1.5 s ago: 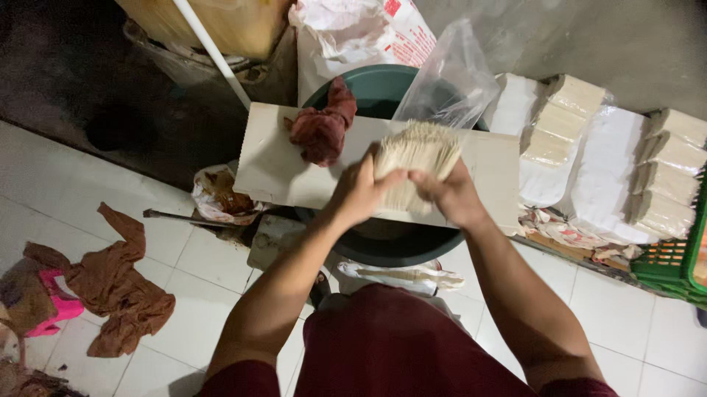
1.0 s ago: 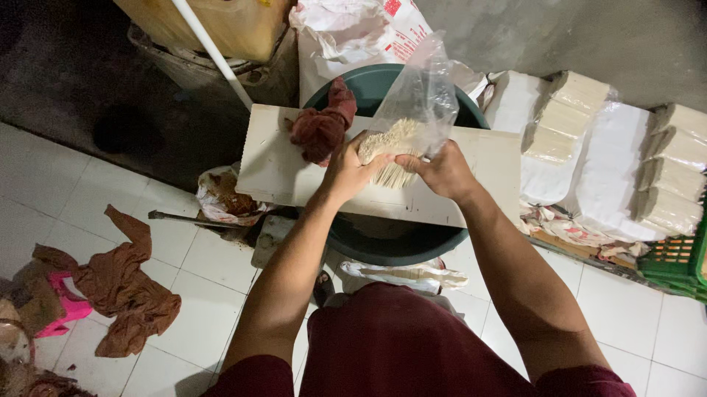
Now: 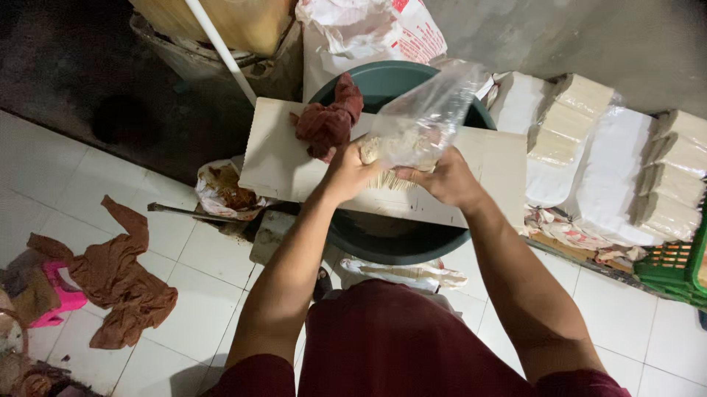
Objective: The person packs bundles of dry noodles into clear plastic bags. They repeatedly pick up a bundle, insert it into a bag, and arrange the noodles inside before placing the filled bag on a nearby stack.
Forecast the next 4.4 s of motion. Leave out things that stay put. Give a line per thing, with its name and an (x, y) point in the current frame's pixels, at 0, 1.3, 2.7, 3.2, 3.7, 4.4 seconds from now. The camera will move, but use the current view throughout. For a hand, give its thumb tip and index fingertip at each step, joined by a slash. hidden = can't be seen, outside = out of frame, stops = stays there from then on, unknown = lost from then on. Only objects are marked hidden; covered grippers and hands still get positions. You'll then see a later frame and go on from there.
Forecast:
clear plastic bag of dry noodles: (400, 154) (405, 211) (456, 245) (418, 262) (410, 152) (416, 161)
left hand: (392, 162)/(390, 145) (402, 184)/(405, 179) (409, 233)/(401, 208) (415, 272)/(416, 253) (408, 169)/(402, 138) (407, 178)/(405, 142)
right hand: (398, 173)/(401, 149) (428, 181)/(419, 183) (490, 226)/(458, 220) (427, 268)/(425, 237) (422, 167)/(424, 147) (414, 170)/(413, 154)

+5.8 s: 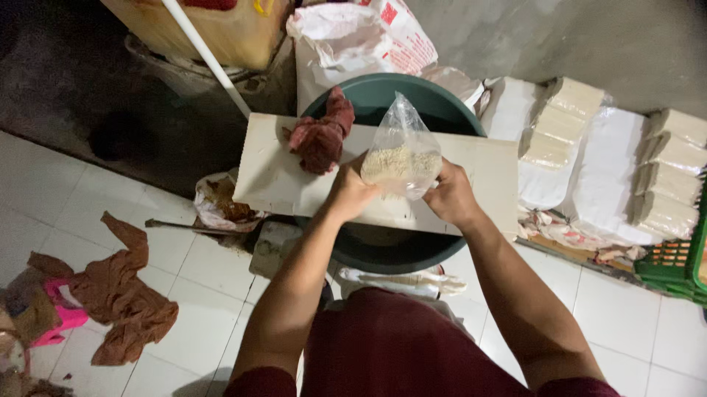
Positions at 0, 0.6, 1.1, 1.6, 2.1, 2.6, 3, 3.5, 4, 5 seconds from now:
clear plastic bag of dry noodles: (400, 169) (394, 170) (393, 165) (395, 189) (411, 266) (399, 185) (376, 163) (425, 164) (430, 192) (504, 246)
left hand: (393, 182)/(390, 149) (392, 181)/(381, 155) (392, 178)/(392, 155) (394, 176)/(389, 172) (408, 282)/(414, 266) (397, 211)/(401, 211) (340, 174)/(364, 186) (429, 183)/(421, 158) (428, 162)/(420, 154) (547, 248)/(575, 220)
right hand: (408, 183)/(408, 161) (401, 177)/(405, 157) (401, 180)/(404, 159) (408, 179)/(404, 166) (424, 261)/(416, 246) (413, 217)/(428, 186) (407, 154)/(396, 140) (475, 150)/(469, 132) (429, 191)/(428, 169) (500, 241)/(497, 214)

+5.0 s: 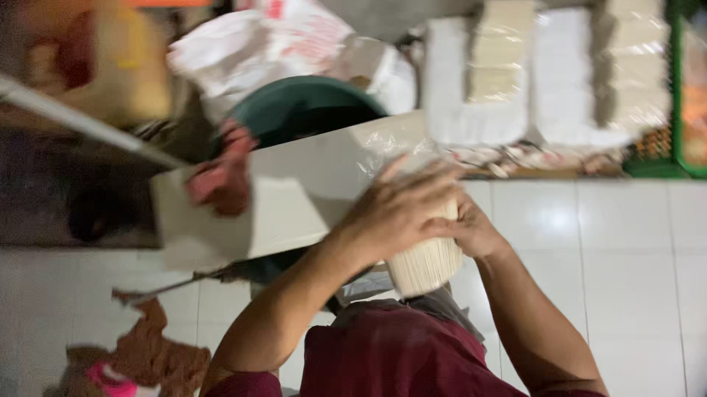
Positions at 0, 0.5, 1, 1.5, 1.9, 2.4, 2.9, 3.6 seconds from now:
clear plastic bag of dry noodles: (422, 238) (555, 267) (555, 276) (677, 205) (678, 128) (594, 78) (569, 25) (564, 25)
left hand: (453, 233)/(466, 197) (547, 227)/(536, 205) (533, 294)/(515, 266) (649, 202)/(611, 188) (664, 124)/(607, 117) (581, 71)/(551, 76) (557, 38)/(535, 36) (490, 26)/(475, 46)
right hand: (431, 225)/(426, 195) (572, 228)/(529, 199) (591, 257)/(563, 249) outside/(689, 192) outside/(683, 121) (614, 76)/(599, 80) (583, 31)/(587, 33) (563, 88)/(559, 88)

